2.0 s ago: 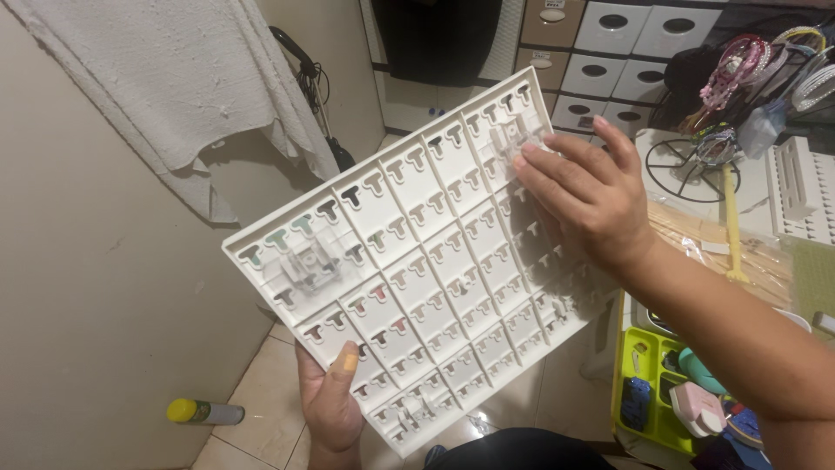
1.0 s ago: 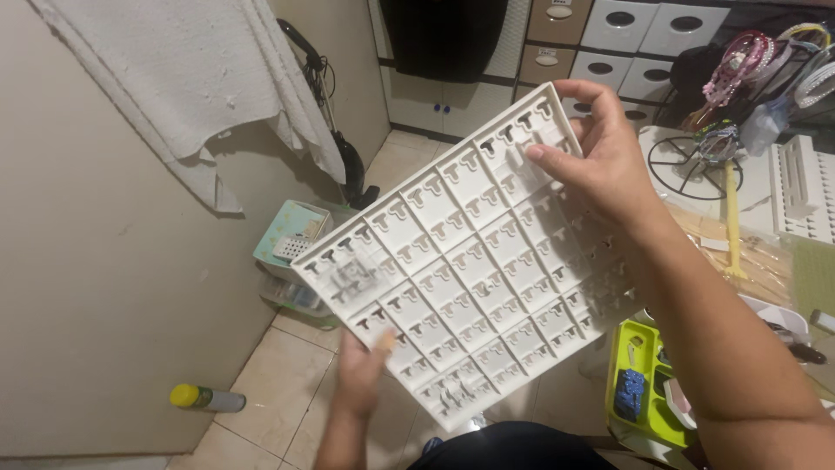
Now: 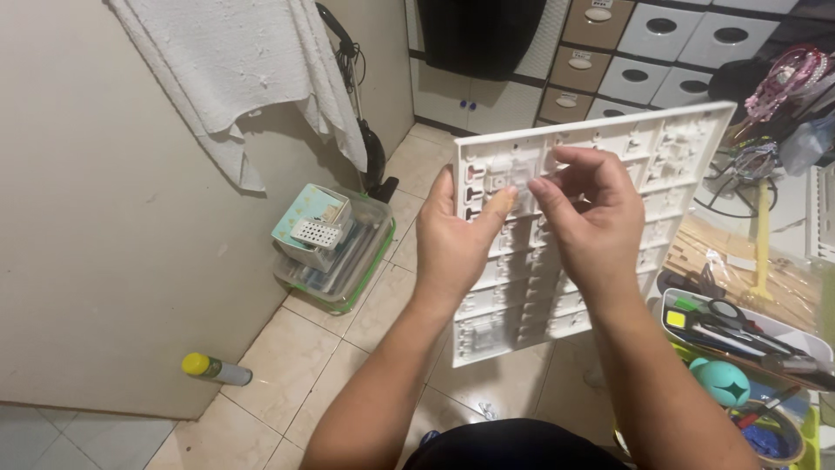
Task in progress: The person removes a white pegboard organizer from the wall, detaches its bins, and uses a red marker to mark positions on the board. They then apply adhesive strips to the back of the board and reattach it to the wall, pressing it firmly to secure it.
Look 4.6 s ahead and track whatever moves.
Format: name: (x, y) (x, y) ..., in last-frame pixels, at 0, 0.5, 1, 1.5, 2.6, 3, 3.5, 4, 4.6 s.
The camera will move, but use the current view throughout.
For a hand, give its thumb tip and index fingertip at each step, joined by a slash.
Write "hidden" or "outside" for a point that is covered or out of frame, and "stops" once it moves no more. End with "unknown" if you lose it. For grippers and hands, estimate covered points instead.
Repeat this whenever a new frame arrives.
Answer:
white pegboard: (568, 235) (552, 219) (556, 215) (545, 210) (511, 216) (499, 235) (500, 226) (491, 239) (427, 97)
left hand: (507, 192)/(494, 177) (499, 209)/(477, 195) (462, 199)/(462, 185) (439, 197)/(448, 185) (430, 206)/(430, 187) (418, 206)/(415, 192) (424, 204)/(420, 197) (407, 204)/(398, 182) (226, 104)/(220, 71)
right hand: (539, 184)/(557, 161) (521, 178)/(535, 182) (509, 171)/(527, 179) (493, 170)/(510, 178) (477, 173)/(490, 179) (468, 183)/(478, 186) (463, 176)/(469, 182) (450, 179)/(458, 188) (505, 190)/(510, 178)

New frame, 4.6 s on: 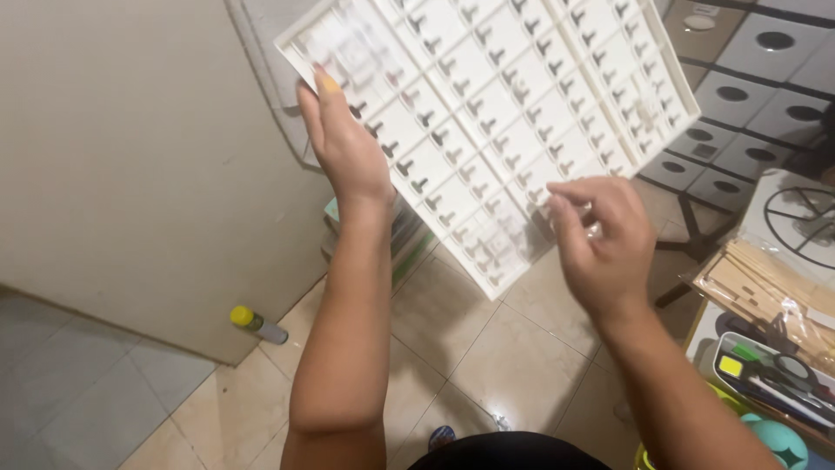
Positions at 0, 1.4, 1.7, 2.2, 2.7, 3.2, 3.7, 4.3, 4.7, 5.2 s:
white pegboard: (502, 98) (291, 114) (240, 128) (208, 120) (152, 119) (115, 101) (114, 119) (136, 131) (140, 148) (136, 118)
left hand: (320, 83)/(319, 54) (233, 192)/(226, 163) (192, 194)/(187, 176) (139, 165)/(141, 153) (116, 75)/(86, 80) (107, 73)/(80, 85) (114, 93)/(87, 99) (136, 104)/(112, 113) (141, 118)/(116, 123) (128, 84)/(106, 103)
right hand: (565, 198)/(573, 187) (345, 242)/(349, 194) (288, 309)/(276, 214) (256, 171)/(215, 158) (207, 66)/(199, 63) outside outside outside outside outside

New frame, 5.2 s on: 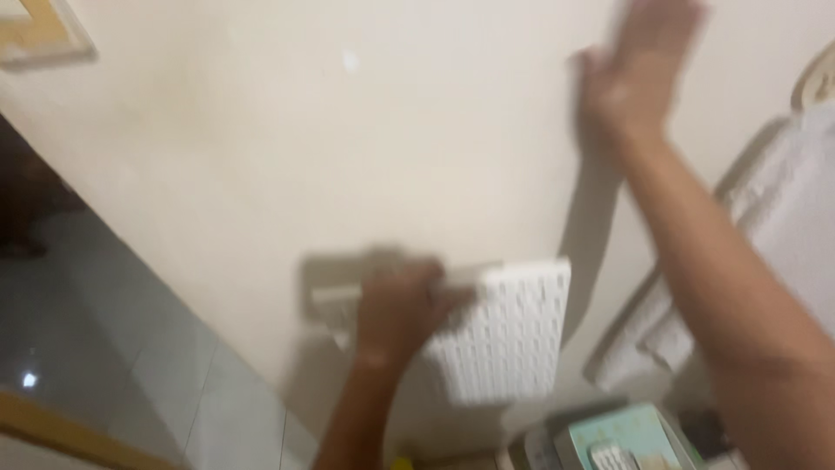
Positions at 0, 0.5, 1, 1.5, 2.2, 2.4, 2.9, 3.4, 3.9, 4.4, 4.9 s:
white pegboard: (459, 339) (552, 337) (644, 304) (714, 338) (681, 313) (681, 308) (669, 313) (646, 295) (644, 302) (641, 296) (640, 296)
left hand: (475, 295)/(436, 299) (553, 269)/(515, 252) (618, 373)/(609, 309) (502, 307)/(560, 293) (529, 308)/(570, 301) (531, 306)/(573, 302) (541, 321)/(573, 303) (502, 278)/(545, 277) (509, 299)/(553, 280) stops
right hand: (574, 56)/outside (646, 324)/(637, 312) (599, 397)/(608, 351) (581, 334)/(569, 277) (587, 284)/(599, 257) (587, 288)/(590, 267) (605, 262)/(618, 269) (579, 314)/(588, 318) (567, 267)/(577, 226) (565, 259)/(571, 242) (562, 261)/(571, 231)

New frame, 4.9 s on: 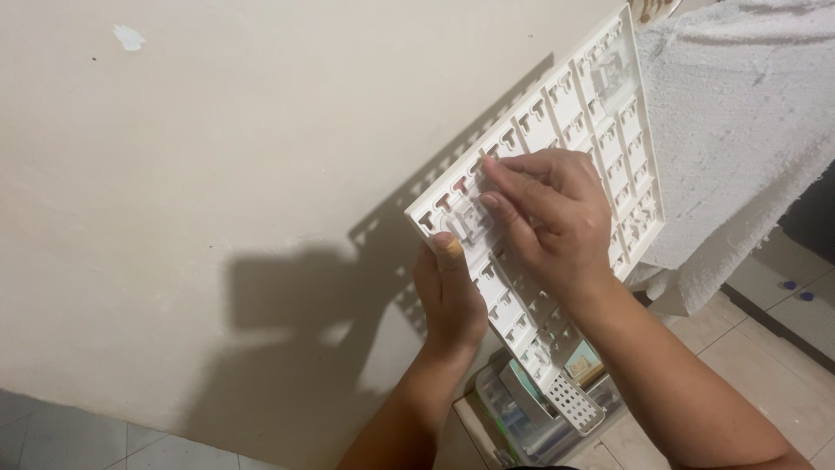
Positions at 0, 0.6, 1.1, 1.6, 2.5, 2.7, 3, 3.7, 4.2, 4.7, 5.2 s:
white pegboard: (553, 211) (553, 208) (550, 202) (552, 206) (556, 218) (577, 202) (595, 203) (530, 230) (528, 241) (522, 245) (523, 248)
left hand: (439, 241)/(476, 217) (445, 243)/(473, 218) (447, 241)/(473, 218) (448, 240)/(475, 213) (453, 233)/(487, 222) (424, 211)/(467, 200) (418, 194)/(457, 167) (353, 245)/(387, 212) (340, 262)/(376, 221) (337, 246)/(376, 215) (337, 249)/(375, 219)
right hand: (482, 194)/(485, 163) (488, 200)/(492, 166) (488, 201)/(493, 168) (480, 200)/(488, 165) (490, 185)/(494, 177) (481, 190)/(487, 196) (505, 236)/(513, 234) (715, 92)/(713, 96) (629, 107)/(645, 69) (641, 138)/(631, 98) (649, 139)/(647, 100)

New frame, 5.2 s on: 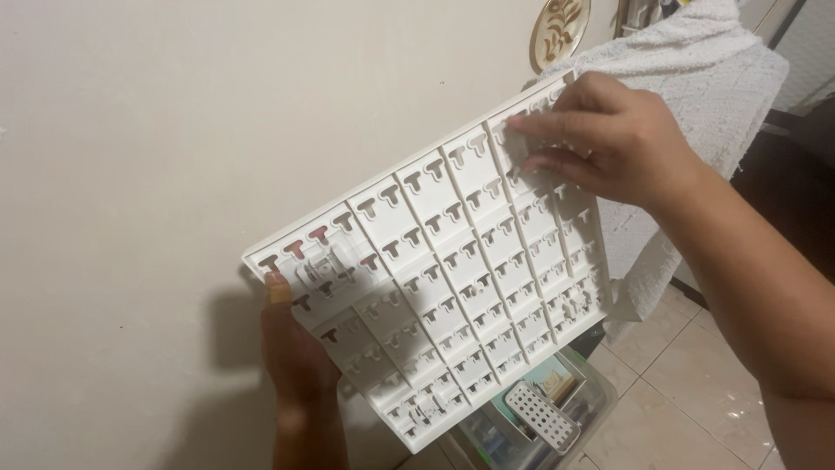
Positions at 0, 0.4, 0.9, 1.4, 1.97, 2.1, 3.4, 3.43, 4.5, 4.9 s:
white pegboard: (446, 264) (447, 261) (447, 262) (447, 253) (473, 269) (488, 280) outside outside outside outside
left hand: (271, 282)/(311, 251) (301, 307)/(335, 275) (315, 304)/(344, 271) (332, 314)/(360, 289) (382, 334)/(405, 302) (383, 325)/(414, 293) outside outside outside outside
right hand: (530, 160)/(518, 129) (509, 141)/(522, 132) (510, 143)/(518, 137) (504, 125)/(516, 130) (557, 166)/(566, 165) (600, 177)/(608, 179) outside outside unknown

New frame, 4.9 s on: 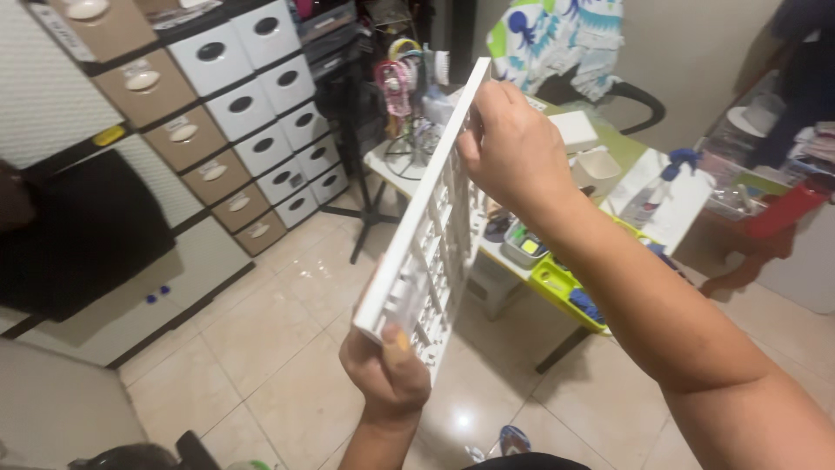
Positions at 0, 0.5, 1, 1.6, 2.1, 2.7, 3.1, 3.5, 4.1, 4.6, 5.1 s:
white pegboard: (437, 235) (509, 221) (482, 208) (473, 205) (397, 251) outside outside hidden hidden hidden hidden
left hand: (386, 322)/(382, 271) (405, 249)/(425, 230) (394, 243)/(406, 228) (390, 255)/(397, 233) (337, 344)/(339, 315) outside unknown
right hand: (471, 131)/(483, 117) (570, 117)/(574, 118) (599, 141)/(602, 144) (559, 157)/(556, 161) (465, 296)/(450, 249) outside outside outside unknown

